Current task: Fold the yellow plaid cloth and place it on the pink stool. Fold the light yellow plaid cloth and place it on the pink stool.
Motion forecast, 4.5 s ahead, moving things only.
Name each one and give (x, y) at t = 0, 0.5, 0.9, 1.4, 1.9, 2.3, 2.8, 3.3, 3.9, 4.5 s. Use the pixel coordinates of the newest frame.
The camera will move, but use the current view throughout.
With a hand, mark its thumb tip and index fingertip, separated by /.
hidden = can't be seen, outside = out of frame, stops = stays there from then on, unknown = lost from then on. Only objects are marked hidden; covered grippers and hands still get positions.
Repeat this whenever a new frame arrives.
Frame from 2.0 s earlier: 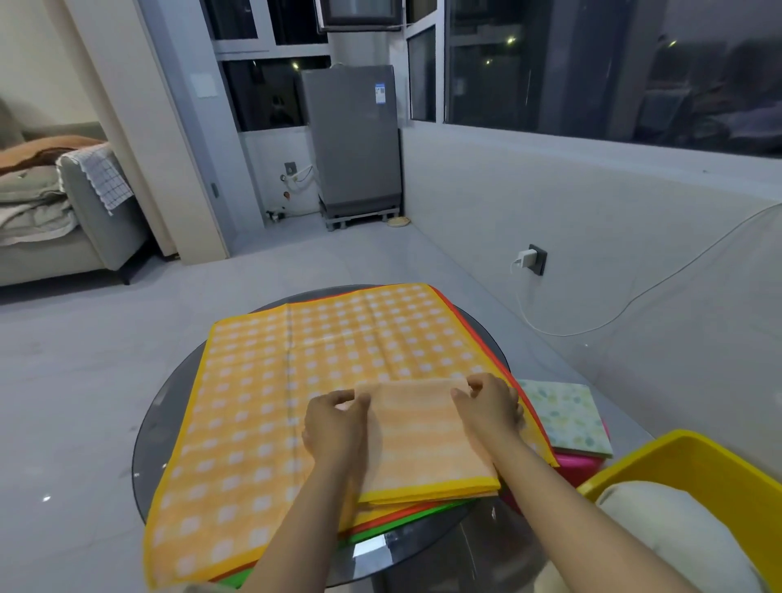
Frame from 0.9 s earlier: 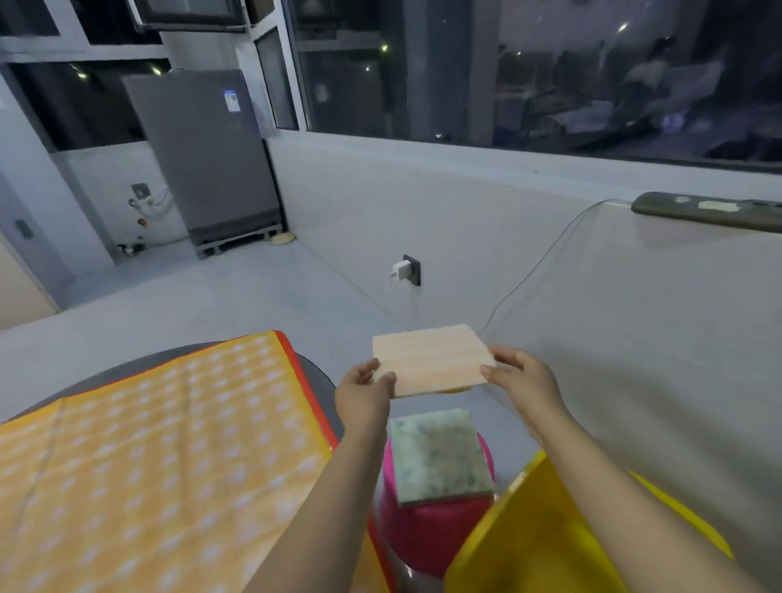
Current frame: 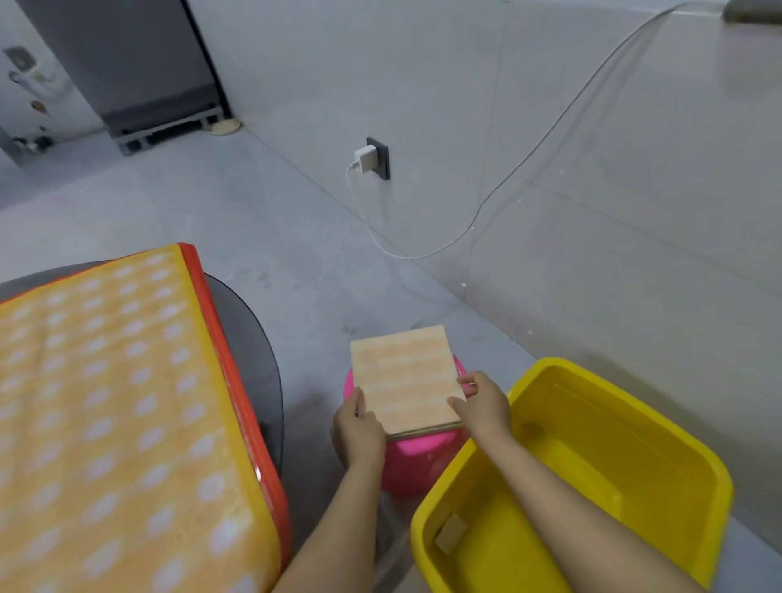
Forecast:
pale yellow plaid cloth: (407, 379) (407, 382) (413, 379) (424, 378) stops
yellow plaid cloth: (98, 416) (98, 416) (98, 416) (98, 416) (98, 416) (98, 416) (98, 416) (96, 421) (69, 465) (123, 458)
left hand: (363, 416)/(354, 390) (363, 408)/(362, 404) (380, 365)/(363, 346) (67, 565)/(91, 516) outside outside outside outside unknown
right hand: (450, 398)/(459, 382) (452, 402)/(456, 384) (439, 369)/(442, 345) (100, 552)/(85, 490) outside outside outside outside unknown

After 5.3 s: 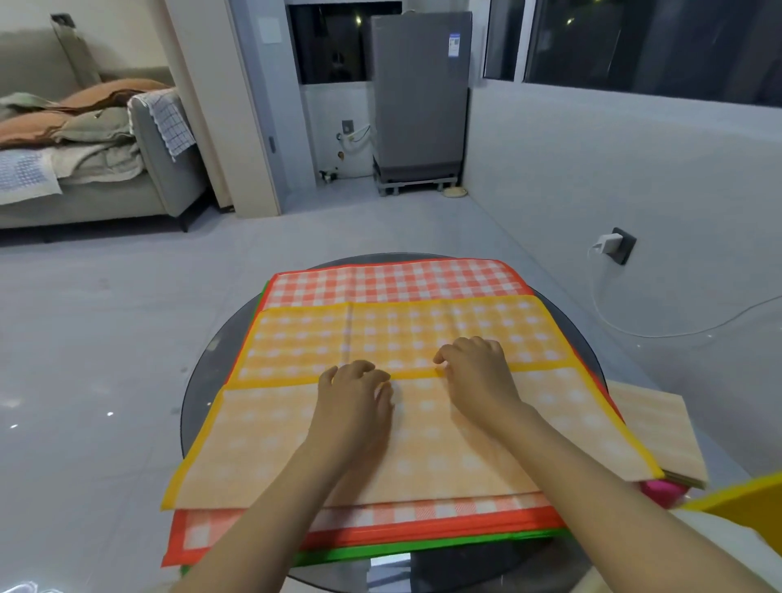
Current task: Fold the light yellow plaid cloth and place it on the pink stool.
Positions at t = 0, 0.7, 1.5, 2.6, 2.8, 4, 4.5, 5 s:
yellow plaid cloth: (409, 385) (406, 384) (406, 385) (404, 385) (404, 385) (412, 431) (412, 429) (419, 434)
left hand: (388, 377)/(390, 367) (396, 427)/(390, 381) (395, 425)/(389, 382) (351, 352)/(353, 339) (368, 315)/(370, 309) (360, 381)/(354, 383) (367, 482)/(371, 480) (398, 444)/(397, 440)
right hand: (450, 360)/(431, 353) (438, 420)/(439, 377) (428, 405)/(428, 365) (425, 345)/(424, 323) (434, 315)/(433, 300) (467, 364)/(482, 364) (478, 463)/(487, 462) (476, 474)/(488, 477)

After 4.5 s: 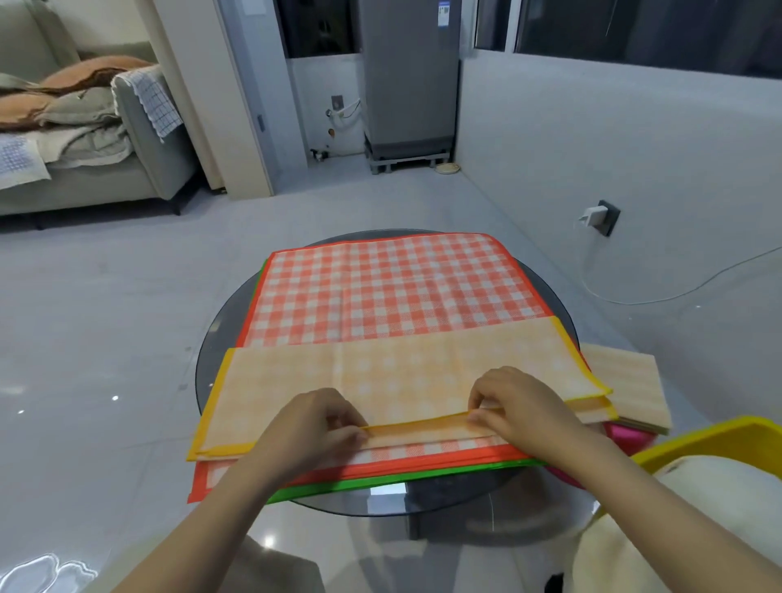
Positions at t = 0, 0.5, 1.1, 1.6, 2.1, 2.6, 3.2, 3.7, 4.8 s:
yellow plaid cloth: (403, 383) (409, 388) (402, 387) (405, 390) (397, 387) (398, 386) (406, 388) (404, 392) (450, 382)
left hand: (365, 429)/(368, 427) (391, 396)/(391, 394) (409, 355)/(407, 324) (409, 356)/(408, 324) (408, 354)/(407, 324) (360, 355)/(360, 325) (279, 362)/(252, 345) (233, 346)/(222, 323) (368, 294)/(366, 310)
right hand: (461, 409)/(469, 408) (460, 419)/(470, 420) (433, 351)/(426, 335) (479, 333)/(488, 306) (474, 325)/(481, 297) (403, 351)/(407, 322) (399, 354)/(397, 325) (335, 399)/(338, 357) (432, 328)/(420, 320)

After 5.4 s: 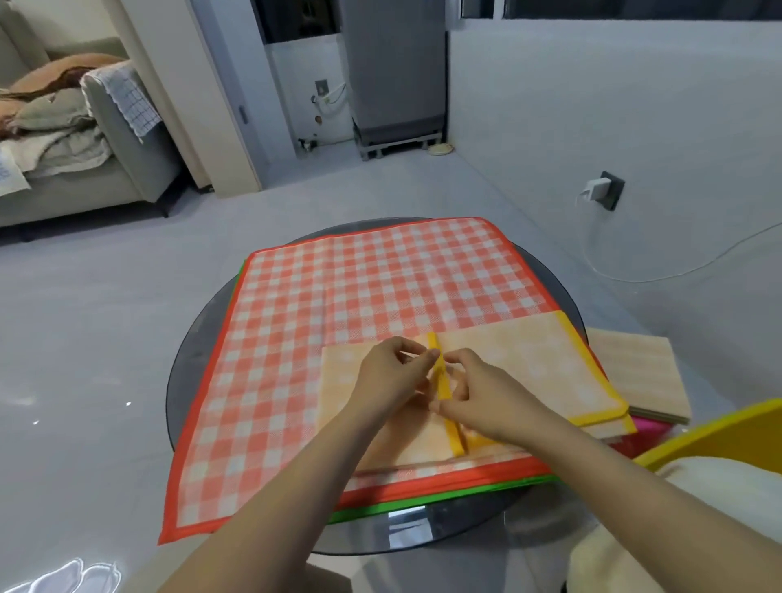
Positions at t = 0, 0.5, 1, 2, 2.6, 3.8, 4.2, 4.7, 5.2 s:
yellow plaid cloth: (470, 385) (468, 390) (464, 357) (472, 356) (467, 353) (478, 398) (480, 399) (471, 401) (471, 399)
left hand: (434, 349)/(429, 353) (412, 363)/(402, 345) (443, 378)/(429, 353) (452, 364)/(440, 364) (406, 325)/(396, 334) (378, 320)/(406, 355) (429, 341)/(428, 335) (456, 365)/(437, 327) (419, 355)/(383, 340)
right hand: (426, 398)/(437, 348) (464, 386)/(445, 333) (487, 343)/(464, 318) (502, 356)/(497, 326) (503, 317)/(524, 324) (531, 308)/(513, 337) (497, 333)/(487, 324) (472, 362)/(477, 322) (503, 346)/(528, 322)

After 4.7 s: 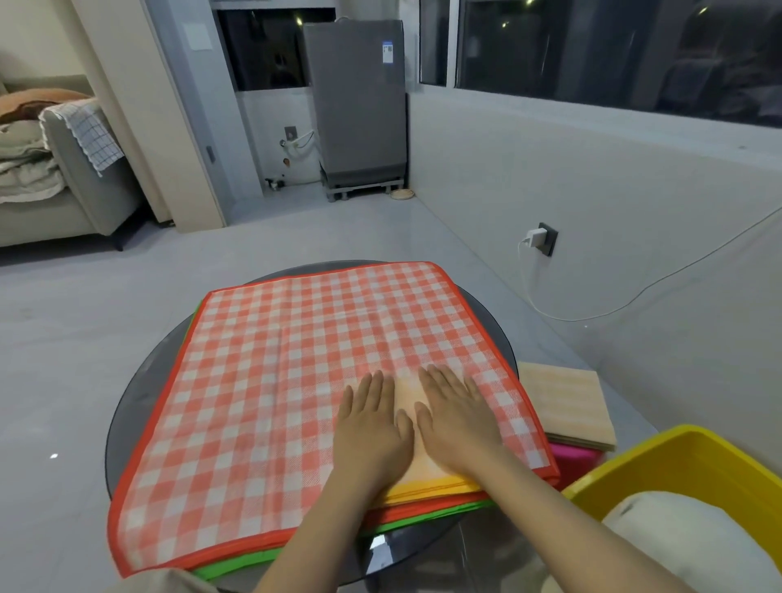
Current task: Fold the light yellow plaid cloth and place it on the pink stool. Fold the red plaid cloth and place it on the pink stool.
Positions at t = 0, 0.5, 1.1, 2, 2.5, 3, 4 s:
yellow plaid cloth: (415, 434) (415, 433) (457, 376) (590, 320) (566, 390) (562, 398) (583, 403)
left hand: (401, 400)/(385, 364) (367, 392)/(335, 377) (387, 320)/(382, 319) (542, 321)/(535, 313) (527, 404)/(523, 392) (525, 413)/(526, 402) (573, 350)/(566, 341)
right hand: (416, 397)/(421, 360) (443, 381)/(467, 359) (515, 309)/(520, 312) (632, 337)/(639, 330) (600, 415)/(604, 406) (595, 426)/(599, 415) (603, 357)/(601, 339)

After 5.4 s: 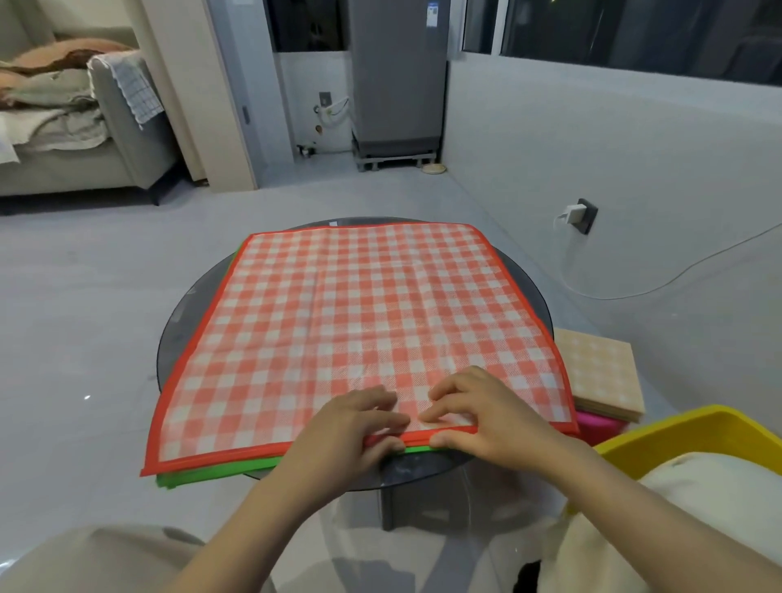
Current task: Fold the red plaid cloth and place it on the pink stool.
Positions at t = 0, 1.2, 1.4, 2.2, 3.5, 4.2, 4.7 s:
red plaid cloth: (364, 318) (378, 338) (380, 349) (372, 336) (369, 330) (392, 332) (389, 332)
left hand: (410, 433)/(414, 411) (351, 286)/(326, 297) (346, 294)/(329, 299) (382, 358)/(375, 324) (391, 372)/(384, 330) (263, 376)/(269, 338) (289, 348)/(289, 325)
right hand: (423, 435)/(414, 411) (442, 263)/(439, 266) (429, 281)/(429, 286) (389, 347)/(385, 316) (434, 348)/(439, 316) (389, 357)/(389, 323) (390, 335)/(389, 311)

